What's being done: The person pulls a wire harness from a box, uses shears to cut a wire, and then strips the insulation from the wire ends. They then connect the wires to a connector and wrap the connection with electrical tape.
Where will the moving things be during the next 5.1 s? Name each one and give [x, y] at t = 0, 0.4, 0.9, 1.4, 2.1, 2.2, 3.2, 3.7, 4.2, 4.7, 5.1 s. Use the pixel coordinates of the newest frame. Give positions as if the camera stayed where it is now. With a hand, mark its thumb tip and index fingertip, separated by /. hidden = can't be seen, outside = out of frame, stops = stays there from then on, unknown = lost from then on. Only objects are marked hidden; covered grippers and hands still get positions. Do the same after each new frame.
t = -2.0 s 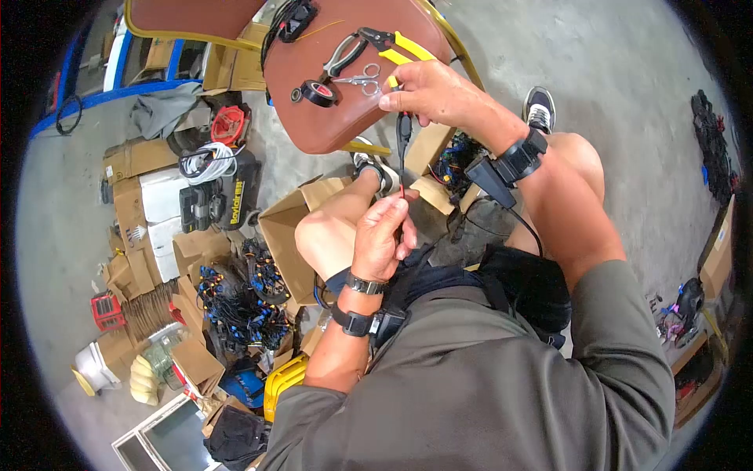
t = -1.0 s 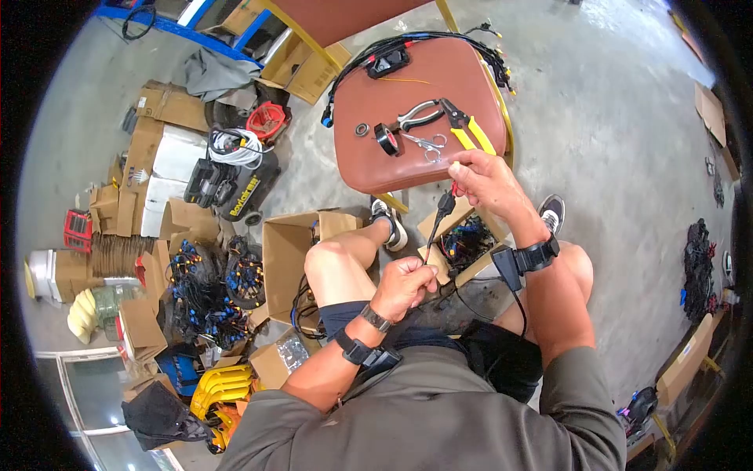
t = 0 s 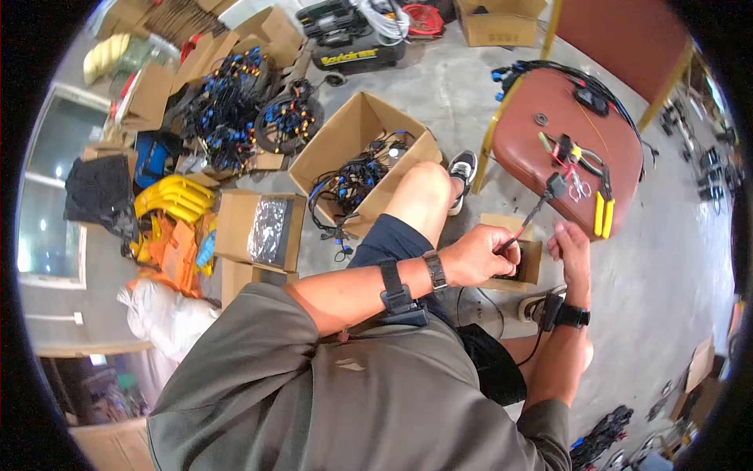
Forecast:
black wire harness with yellow connector: [527, 220] [491, 197] [490, 198] [516, 248] [541, 259] [541, 259] [547, 256] [543, 256] [540, 255] [525, 272] [526, 285]
left hand: [513, 268]/[514, 264] [484, 219]/[487, 250] [480, 225]/[482, 243] [506, 261]/[497, 270] [520, 271]/[518, 276] [520, 270]/[518, 276] [516, 267]/[512, 275] [514, 267]/[505, 277] [514, 267]/[504, 276] [491, 296]/[479, 293] [485, 297]/[478, 289]
right hand: [559, 225]/[553, 226] [548, 234]/[545, 234] [517, 271]/[518, 272] [541, 264]/[535, 249] [577, 246]/[568, 246] [578, 245]/[568, 246] [532, 255]/[530, 262] [530, 258]/[525, 262] [526, 254]/[520, 266] [540, 262]/[532, 270] [548, 278]/[536, 280]

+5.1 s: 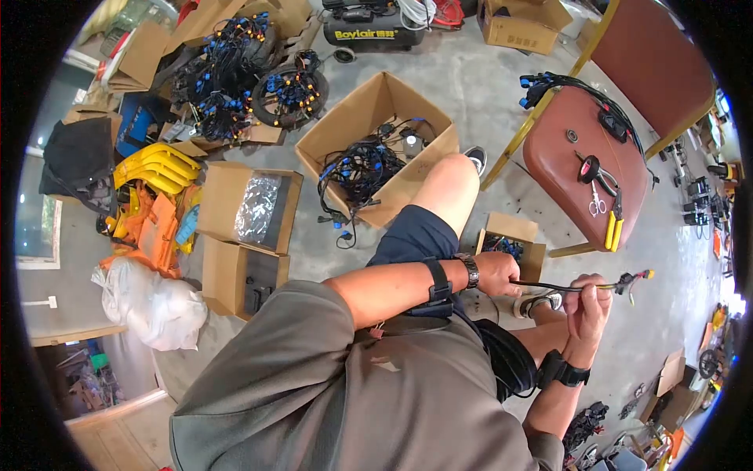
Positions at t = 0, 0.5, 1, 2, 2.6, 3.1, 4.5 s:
black wire harness with yellow connector: [562, 288] [620, 312] [605, 313] [549, 323] [561, 319] [563, 304] [573, 223]
left hand: [517, 296]/[508, 288] [567, 259]/[562, 243] [567, 264]/[567, 252] [486, 322]/[487, 315] [533, 323]/[527, 325] [532, 310]/[529, 311] [565, 228]/[566, 242]
right hand: [591, 286]/[578, 287] [660, 374]/[647, 367] [656, 386]/[648, 377] [557, 366]/[553, 367] [555, 323]/[543, 326] [558, 309]/[543, 313] [542, 307]/[531, 307]

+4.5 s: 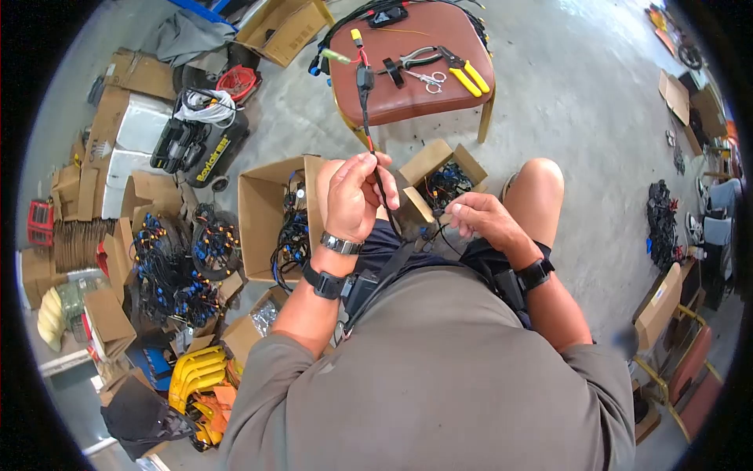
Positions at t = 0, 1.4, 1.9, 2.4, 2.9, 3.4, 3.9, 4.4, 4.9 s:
black wire harness with yellow connector: [371, 145] [360, 152] [365, 159] [370, 149] [382, 158] [409, 165] [382, 144] [305, 150] [276, 201]
left hand: [369, 156]/[387, 160] [356, 160]/[379, 159] [362, 171]/[383, 193] [375, 169]/[390, 161] [380, 175]/[401, 181] [410, 180]/[422, 186] [379, 155]/[403, 145] [298, 159]/[326, 157] [203, 191]/[222, 182]
right hand: [456, 208]/[452, 216] [461, 209]/[458, 213] [463, 208]/[459, 216] [461, 209]/[457, 214] [460, 209]/[456, 215] [446, 223]/[440, 215] [418, 235]/[425, 241] [410, 248]/[414, 242] [407, 230]/[402, 226]

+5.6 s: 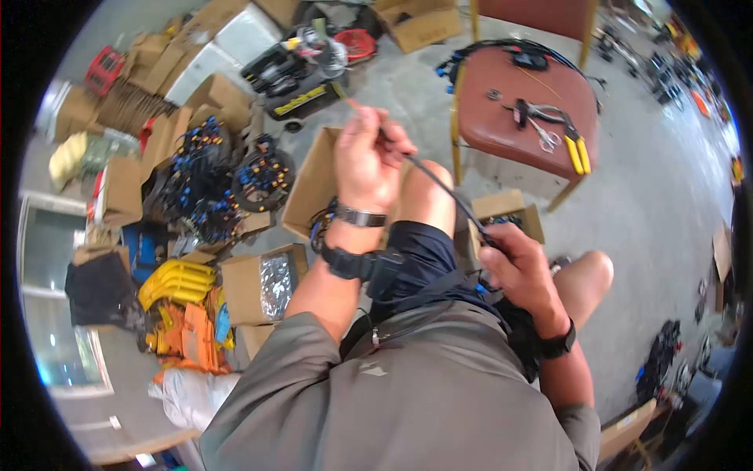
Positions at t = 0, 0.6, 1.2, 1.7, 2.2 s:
black wire harness with yellow connector: [406, 155] [419, 184] [457, 160] [414, 208] [482, 192]
left hand: [361, 111]/[382, 114] [390, 122]/[414, 134] [442, 168]/[474, 171] [408, 232]/[432, 231] [477, 217]/[483, 246]
right hand: [481, 252]/[479, 239] [474, 275]/[478, 272] [467, 291]/[470, 294] [513, 291]/[510, 285] [580, 294]/[574, 295]

